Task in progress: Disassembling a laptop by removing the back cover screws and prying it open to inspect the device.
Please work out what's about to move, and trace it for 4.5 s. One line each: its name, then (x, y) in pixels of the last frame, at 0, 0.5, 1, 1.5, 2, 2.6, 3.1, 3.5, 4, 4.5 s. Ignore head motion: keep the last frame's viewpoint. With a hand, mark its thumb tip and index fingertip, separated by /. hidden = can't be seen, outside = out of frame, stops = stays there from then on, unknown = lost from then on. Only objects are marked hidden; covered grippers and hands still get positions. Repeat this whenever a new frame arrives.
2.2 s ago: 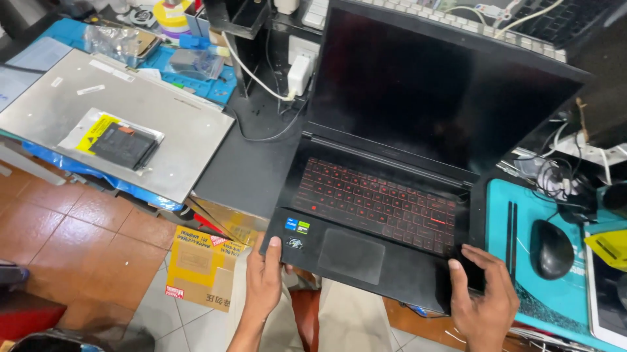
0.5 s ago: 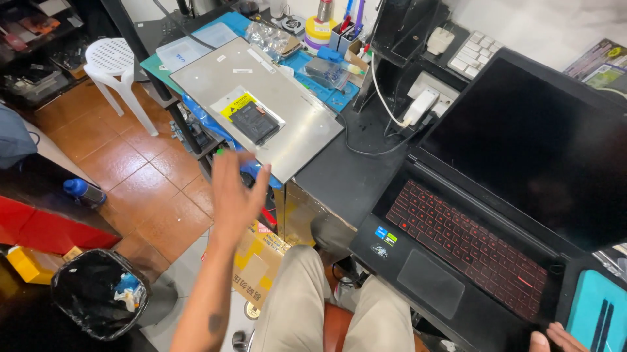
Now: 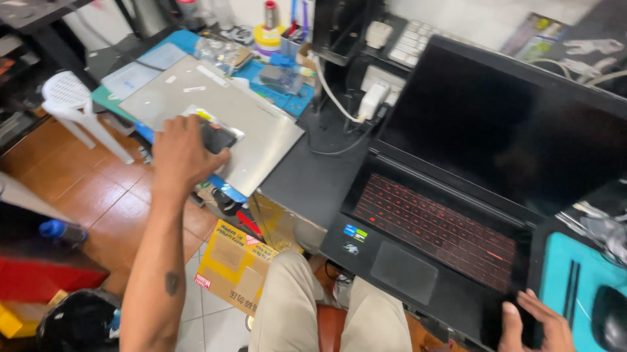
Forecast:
black laptop with red-lit keyboard: (465, 191) (464, 191) (461, 195) (465, 196) (464, 190) (464, 195) (443, 244) (426, 246) stops
small black battery with orange tab: (216, 138) (232, 138) (307, 185) stops
left hand: (226, 150)/(199, 129) (244, 157)/(222, 130) (303, 199)/(302, 174) (275, 258)/(278, 255) (348, 309)/(347, 317) (380, 292)/(385, 308) (383, 293)/(385, 306) (376, 293)/(377, 305) (370, 292)/(375, 303) (369, 293)/(372, 302)
right hand: (512, 301)/(519, 297) (507, 300)/(517, 301) (505, 300)/(517, 296) (513, 303)/(519, 303) (525, 281)/(540, 275) (559, 116)/(579, 87) (481, 289)/(486, 290) (435, 312)/(440, 312) (433, 313)/(438, 311) (420, 317)/(443, 302)

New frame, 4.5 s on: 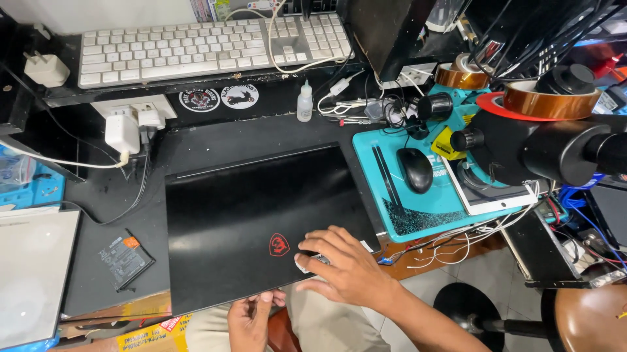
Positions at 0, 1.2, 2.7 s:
black laptop with red-lit keyboard: (266, 225) (247, 169) (260, 173)
left hand: (268, 292)/(277, 295) (274, 285)/(276, 293) (290, 294)/(303, 294)
right hand: (294, 289)/(302, 261) (263, 44)/(288, 48) (268, 40)/(298, 45)

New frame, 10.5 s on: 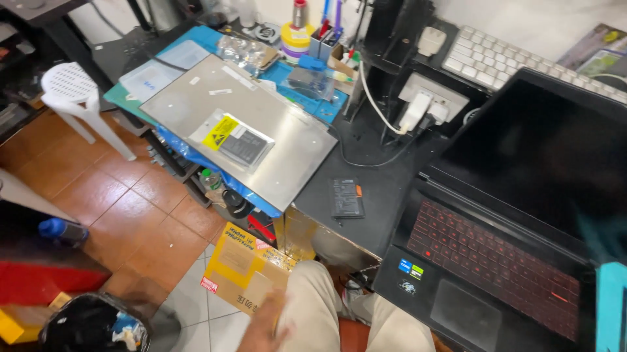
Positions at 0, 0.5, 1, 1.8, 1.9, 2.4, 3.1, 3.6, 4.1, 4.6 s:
left hand: (286, 321)/(283, 300) (316, 330)/(319, 317) (332, 317)/(332, 293) (327, 298)/(320, 284) (325, 298)/(319, 282) (325, 299)/(323, 279) (337, 313)/(333, 293) (337, 315)/(331, 295) (329, 310)/(328, 293) (301, 317)/(287, 296)

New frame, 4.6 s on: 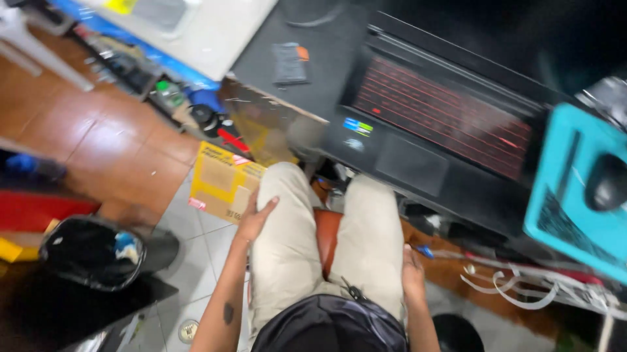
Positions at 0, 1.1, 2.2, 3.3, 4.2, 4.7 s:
black laptop with red-lit keyboard: (460, 83) (460, 83) (460, 83) (472, 68) (467, 66) (480, 59)
left hand: (275, 199)/(263, 186) (297, 245)/(300, 239) (280, 196)/(296, 189) (336, 147)/(346, 181) (338, 155)/(338, 164) (345, 146)/(344, 166)
right hand: (408, 248)/(406, 249) (368, 231)/(392, 212) (432, 275)/(414, 250) (542, 144)/(541, 125) (549, 140)/(546, 121) (542, 138)/(545, 118)

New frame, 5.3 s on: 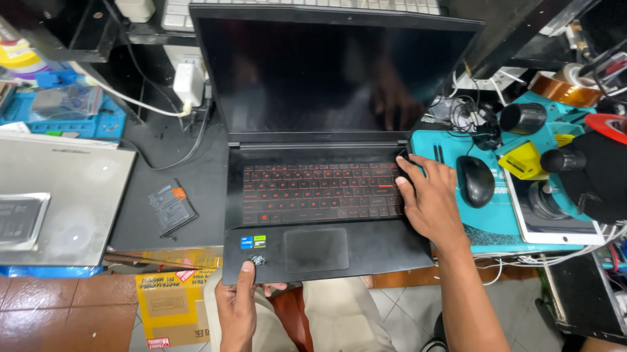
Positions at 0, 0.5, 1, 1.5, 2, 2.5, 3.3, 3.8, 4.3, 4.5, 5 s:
left hand: (248, 263)/(265, 273) (249, 264)/(261, 266) (265, 284)/(273, 288) (285, 285)/(275, 284) (286, 287)/(277, 284) (318, 319)/(312, 310) (295, 183)/(313, 157) (290, 179)/(313, 157) stops
right hand: (402, 179)/(398, 159) (402, 181)/(399, 159) (403, 179)/(402, 157) (402, 180)/(403, 157) (403, 180)/(402, 159) (385, 197)/(382, 168) (320, 178)/(292, 171) (317, 174)/(292, 169) stops

